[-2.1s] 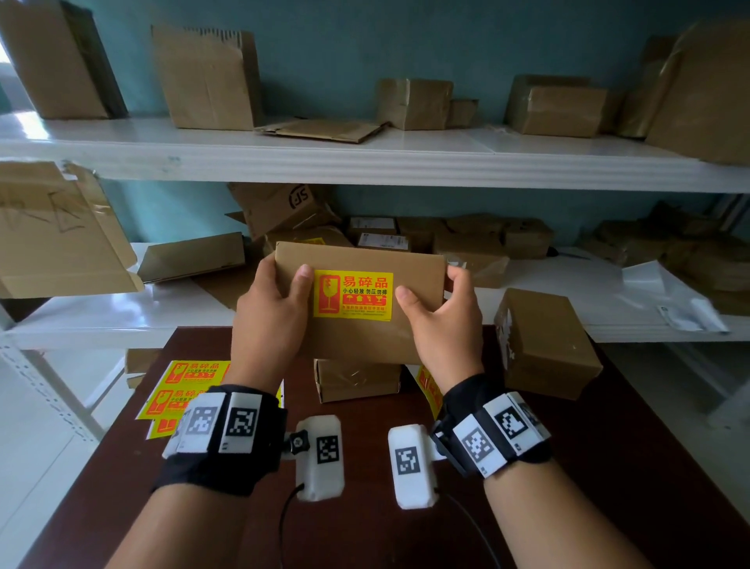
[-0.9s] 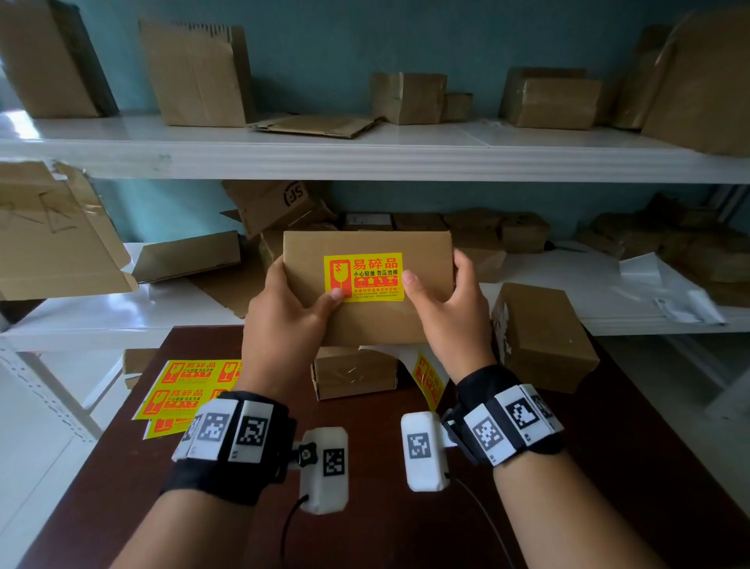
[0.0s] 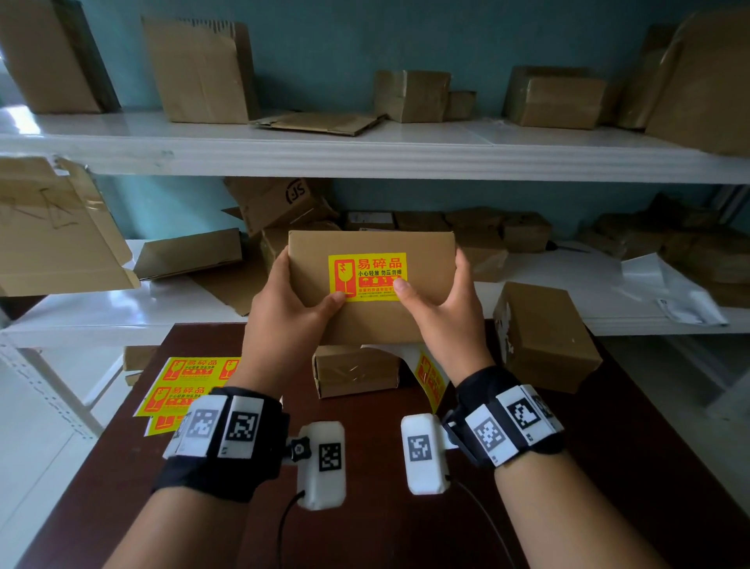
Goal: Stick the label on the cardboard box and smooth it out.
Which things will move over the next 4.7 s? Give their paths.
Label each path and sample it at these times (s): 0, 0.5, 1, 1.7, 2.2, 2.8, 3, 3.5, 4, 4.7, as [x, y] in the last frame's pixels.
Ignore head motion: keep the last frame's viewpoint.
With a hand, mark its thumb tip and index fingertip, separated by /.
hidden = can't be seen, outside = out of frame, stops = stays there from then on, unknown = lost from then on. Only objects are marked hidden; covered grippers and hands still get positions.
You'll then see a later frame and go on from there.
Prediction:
cardboard box with yellow fragile label: [371, 287] [380, 289] [378, 293] [338, 307] [368, 308] [388, 305] [392, 292] [388, 293] [392, 301] [409, 264]
left hand: [342, 291]/[301, 245] [336, 289]/[313, 243] [348, 291]/[315, 255] [329, 267]/[266, 265] [310, 262]/[292, 270] [317, 264]/[312, 266] [323, 262]/[315, 243] [371, 290]/[301, 242] [388, 302]/[328, 247] [355, 275]/[325, 273]
right hand: [395, 281]/[456, 245] [395, 289]/[460, 250] [407, 288]/[458, 245] [372, 298]/[420, 277] [386, 284]/[448, 254] [419, 272]/[464, 249] [441, 262]/[472, 241] [422, 259]/[477, 220] [434, 264]/[457, 219] [418, 269]/[461, 250]

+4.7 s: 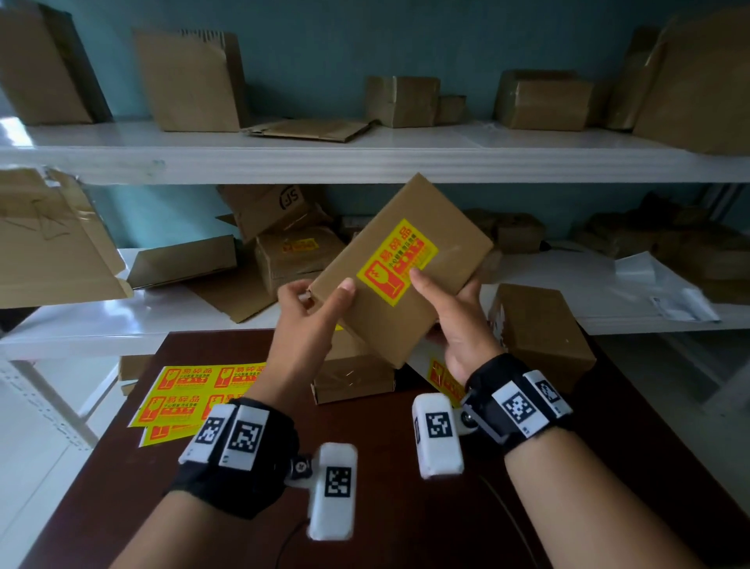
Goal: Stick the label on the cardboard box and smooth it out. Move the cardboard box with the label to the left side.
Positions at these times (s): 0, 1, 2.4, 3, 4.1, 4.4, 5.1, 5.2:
cardboard box with yellow fragile label: [401, 269] [402, 302] [412, 291] [343, 264] [292, 330] [307, 332] [313, 333] [313, 333]
cardboard box with yellow fragile label: [352, 367] [352, 367] [352, 367] [352, 367] [365, 334] [383, 334] [394, 333] [394, 333]
white sticker backing sheet: [434, 365] [434, 365] [434, 365] [434, 365] hidden hidden [433, 315] [421, 306]
left hand: [347, 281]/[317, 279] [362, 308]/[349, 257] [359, 296]/[343, 241] [302, 279]/[296, 275] [279, 329]/[263, 349] [292, 329]/[279, 353] [290, 306]/[275, 298] [306, 299]/[307, 288]
right hand: [409, 274]/[452, 253] [392, 290]/[471, 238] [446, 262]/[489, 259] [425, 286]/[442, 265] [393, 360]/[388, 338] [407, 361]/[400, 335] [452, 318]/[439, 303] [437, 311]/[429, 286]

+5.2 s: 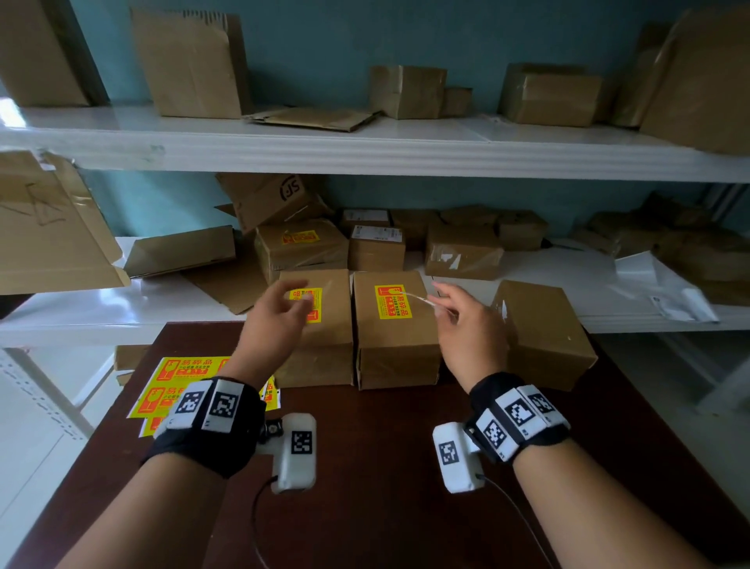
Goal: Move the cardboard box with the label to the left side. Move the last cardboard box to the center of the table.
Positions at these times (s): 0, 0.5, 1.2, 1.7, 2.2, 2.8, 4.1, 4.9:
cardboard box with torn white label residue: [545, 333] [545, 333] [540, 332] [544, 309] [437, 255] [340, 331] [390, 419] [385, 434]
white sticker backing sheet: [427, 300] [375, 323] [338, 319] stops
yellow fragile label with white back: hidden [428, 333] [368, 325] stops
left hand: [308, 291]/[309, 280] [331, 306]/[338, 312] [299, 319]/[292, 307] [303, 307]/[304, 298] [306, 293]/[319, 287] [267, 265]/[310, 295] [321, 423]/[338, 369] [305, 373]/[318, 370]
right hand: [440, 307]/[433, 280] [357, 351]/[352, 325] [497, 335]/[565, 311] [514, 321]/[566, 300] [447, 306]/[476, 250] [380, 381]/[387, 299] [421, 383]/[411, 359] [422, 401]/[409, 378]

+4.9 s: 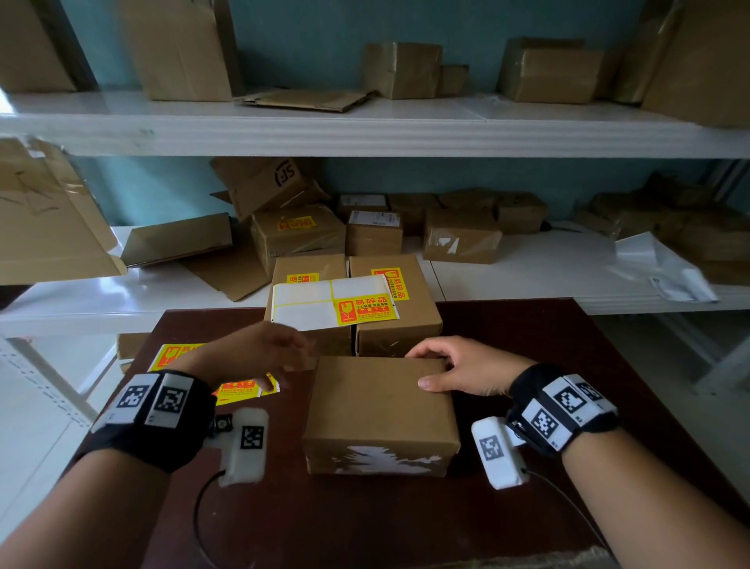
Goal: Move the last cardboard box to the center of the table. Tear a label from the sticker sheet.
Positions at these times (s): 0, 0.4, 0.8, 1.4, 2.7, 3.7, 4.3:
white sticker backing sheet: [334, 303] [334, 303] [339, 290] [367, 292] [412, 285] [371, 291] [400, 315]
yellow fragile label with white back: [364, 309] [365, 309] [370, 287] [363, 309] [397, 301] [398, 290] [409, 291]
left hand: [301, 357]/[315, 353] [308, 342]/[321, 343] [309, 330]/[321, 303] [324, 305]/[337, 264] [319, 286]/[299, 268] [357, 282]/[358, 262] [378, 303]/[383, 302]
right hand: [418, 382]/[406, 360] [418, 347]/[409, 335] [416, 313]/[413, 309] [413, 298]/[418, 304] [425, 286]/[415, 265] [408, 268]/[404, 256] [397, 273]/[391, 261]

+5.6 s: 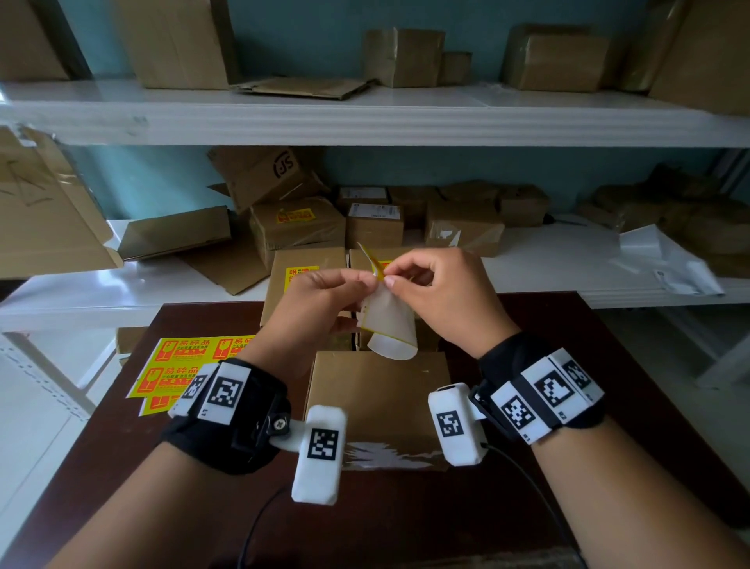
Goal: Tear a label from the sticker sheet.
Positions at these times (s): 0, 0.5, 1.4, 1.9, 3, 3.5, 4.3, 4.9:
white sticker backing sheet: [387, 311] [387, 317] [380, 322] [382, 330] [378, 335] [376, 338] stops
left hand: [373, 280]/[382, 286] [372, 284]/[382, 289] [372, 288]/[379, 294] [366, 285]/[377, 296] [374, 288]/[383, 299] [373, 289]/[380, 299] [372, 289]/[377, 298] [372, 295]/[380, 300]
right hand: [389, 275]/[385, 275] [384, 277]/[380, 275] [385, 279]/[380, 284] [380, 288]/[374, 279] [386, 285]/[380, 292] [383, 285]/[379, 294] [385, 289]/[381, 297] [384, 291]/[382, 301]

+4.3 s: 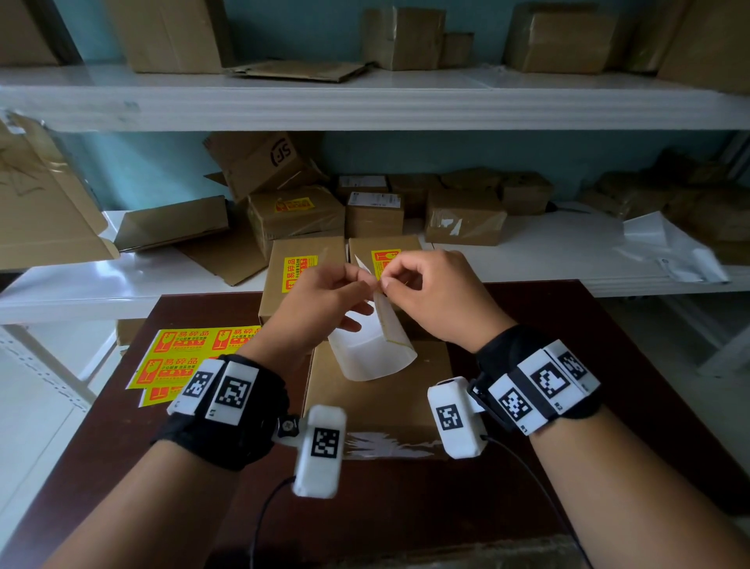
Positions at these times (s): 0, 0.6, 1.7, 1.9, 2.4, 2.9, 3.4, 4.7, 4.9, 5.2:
white sticker backing sheet: [371, 331] [372, 331] [372, 331] [371, 331] [365, 318] [363, 311] [361, 310] [342, 293] [335, 292] [306, 277]
yellow fragile label with white back: hidden hidden [382, 282] [384, 280] [393, 266] [399, 262] [405, 262] [431, 251] [427, 251] [425, 254]
left hand: [372, 278]/[377, 287] [371, 284]/[379, 289] [374, 288]/[378, 295] [367, 287]/[370, 294] [350, 281]/[355, 288] [340, 281]/[345, 288] [331, 280]/[336, 287] [297, 276]/[302, 284] [286, 280]/[293, 284] [257, 282]/[264, 285]
right hand: [385, 277]/[380, 286] [383, 279]/[381, 289] [392, 277]/[390, 286] [398, 273]/[394, 284] [414, 264]/[409, 275] [424, 260]/[415, 269] [435, 259]/[425, 266] [466, 245]/[454, 248] [463, 245]/[451, 248] [459, 246]/[447, 247]

